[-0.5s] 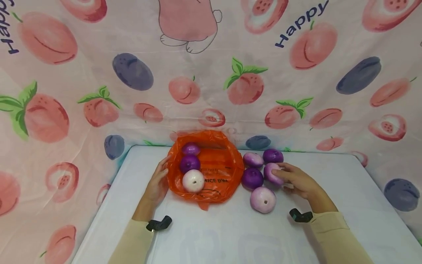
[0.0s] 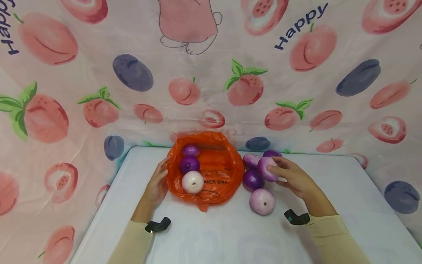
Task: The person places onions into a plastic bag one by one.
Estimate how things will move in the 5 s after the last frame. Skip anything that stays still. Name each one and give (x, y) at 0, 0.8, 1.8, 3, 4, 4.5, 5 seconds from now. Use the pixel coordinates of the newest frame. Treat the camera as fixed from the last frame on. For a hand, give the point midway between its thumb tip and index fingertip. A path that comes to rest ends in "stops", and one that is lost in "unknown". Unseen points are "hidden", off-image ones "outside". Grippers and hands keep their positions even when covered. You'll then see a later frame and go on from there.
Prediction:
pale purple onion: (268, 169) (249, 164) (220, 163) (203, 168) (203, 172) stops
right hand: (269, 162) (250, 158) (219, 156) (202, 160) (203, 165) stops

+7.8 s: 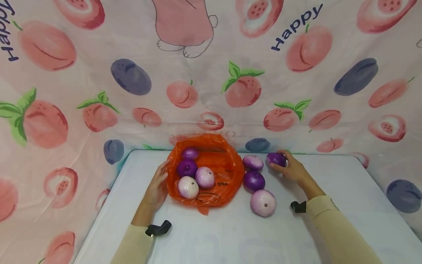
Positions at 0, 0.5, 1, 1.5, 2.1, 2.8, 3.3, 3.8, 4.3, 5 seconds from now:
purple and white onion: (276, 161) (272, 170) (274, 171) (270, 167) (265, 167) (257, 171) (247, 167) (230, 169) (215, 174) (210, 181)
right hand: (274, 158) (270, 167) (272, 166) (269, 162) (261, 161) (251, 162) (242, 158) (225, 159) (210, 165) (205, 175)

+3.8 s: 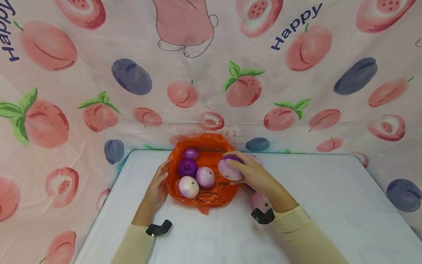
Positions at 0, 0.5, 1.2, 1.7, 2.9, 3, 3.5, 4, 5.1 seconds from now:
purple and white onion: (231, 168) (215, 173) (210, 181) (209, 181) (207, 179) (207, 180) (208, 183) stops
right hand: (225, 159) (211, 165) (205, 174) (205, 173) (204, 172) (204, 172) (205, 170) (211, 166) (255, 159)

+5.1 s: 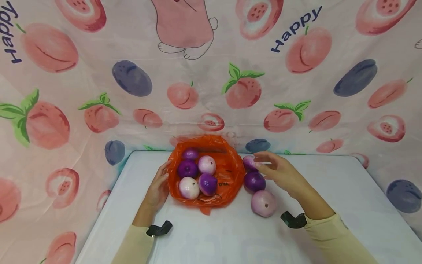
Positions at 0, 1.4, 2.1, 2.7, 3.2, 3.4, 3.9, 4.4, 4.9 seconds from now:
dark purple onion: (254, 183) (253, 182) (254, 183) (255, 180) (256, 179) (255, 179) (253, 177) (247, 178) (234, 181)
right hand: (255, 161) (253, 177) (253, 177) (255, 175) (256, 173) (256, 174) (255, 173) (248, 174) (235, 175)

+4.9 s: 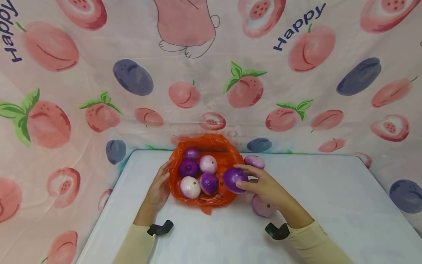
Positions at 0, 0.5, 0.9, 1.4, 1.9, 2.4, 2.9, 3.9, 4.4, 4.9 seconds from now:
dark purple onion: (235, 180) (223, 182) (217, 184) (212, 186) (212, 186) (211, 187) stops
right hand: (237, 175) (224, 176) (217, 178) (210, 180) (210, 179) (209, 181) (209, 183) (214, 180) (228, 175) (247, 172)

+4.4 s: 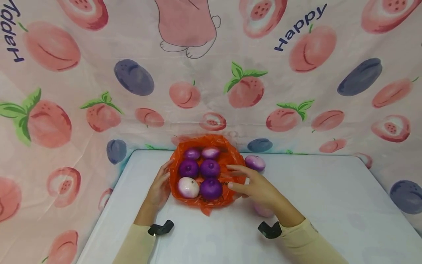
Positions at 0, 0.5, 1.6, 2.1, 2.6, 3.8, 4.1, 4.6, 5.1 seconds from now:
large pale pink onion: (263, 209) (263, 209) (263, 209) (264, 206) (264, 202) (266, 206) (265, 205) (259, 200) (249, 196)
right hand: (228, 176) (247, 172) (266, 195) (266, 198) (266, 198) (266, 197) (266, 197) (260, 191) (250, 186)

